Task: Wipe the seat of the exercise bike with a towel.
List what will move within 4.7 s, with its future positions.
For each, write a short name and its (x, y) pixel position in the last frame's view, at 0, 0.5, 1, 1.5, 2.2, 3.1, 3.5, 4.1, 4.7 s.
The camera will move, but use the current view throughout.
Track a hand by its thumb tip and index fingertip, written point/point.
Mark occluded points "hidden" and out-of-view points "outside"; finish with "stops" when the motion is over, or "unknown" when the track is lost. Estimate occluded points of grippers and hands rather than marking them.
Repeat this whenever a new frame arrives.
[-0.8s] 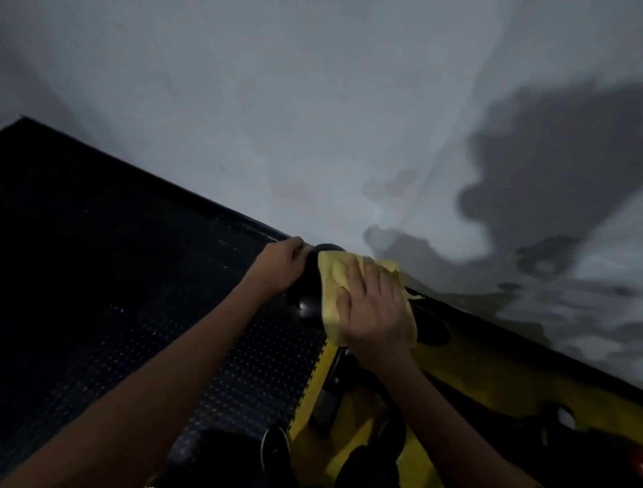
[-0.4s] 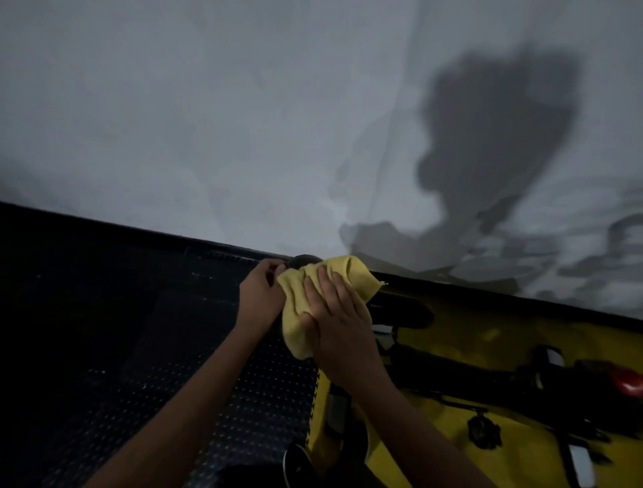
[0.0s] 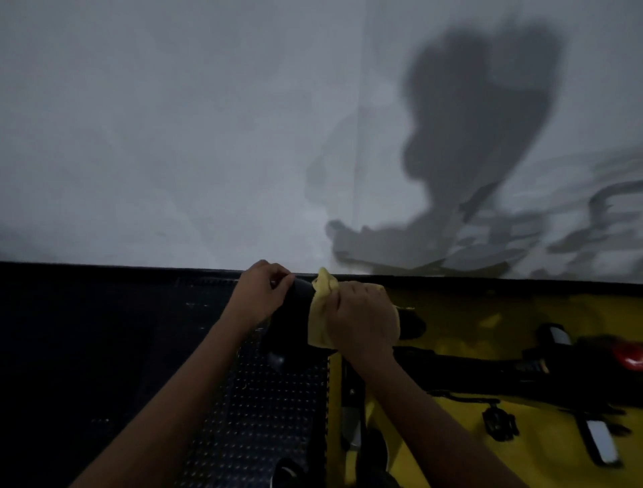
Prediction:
yellow towel: (347, 314) (333, 318) (308, 322) (380, 316) (391, 318) (324, 322) (344, 315) (325, 313) (382, 315)
left hand: (290, 274)/(291, 275) (304, 273)/(300, 285) (311, 272)/(313, 283) (310, 275)/(317, 286) (312, 270)/(319, 284) (314, 270)/(319, 284) (310, 269)/(314, 282) (306, 269)/(308, 282) (303, 266)/(311, 279)
right hand: (337, 288)/(342, 301) (316, 318)/(338, 293) (297, 313)/(333, 312) (378, 303)/(416, 312) (391, 300)/(430, 316) (317, 315)/(355, 322) (336, 298)/(368, 291) (304, 302)/(326, 291) (374, 297)/(383, 292)

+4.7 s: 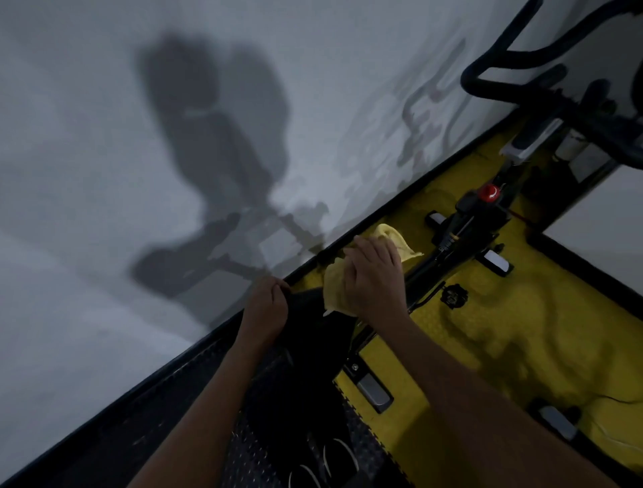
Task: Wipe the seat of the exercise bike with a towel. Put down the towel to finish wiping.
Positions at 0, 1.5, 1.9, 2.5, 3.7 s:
yellow towel: (367, 270) (360, 285) (245, 299) outside (195, 473)
left hand: (272, 285)/(286, 291) (272, 288)/(283, 293) (211, 293)/(221, 290) outside (173, 476)/(176, 477)
right hand: (353, 261)/(352, 254) (344, 282)/(342, 277) (245, 262)/(231, 280) outside (203, 456)/(205, 454)

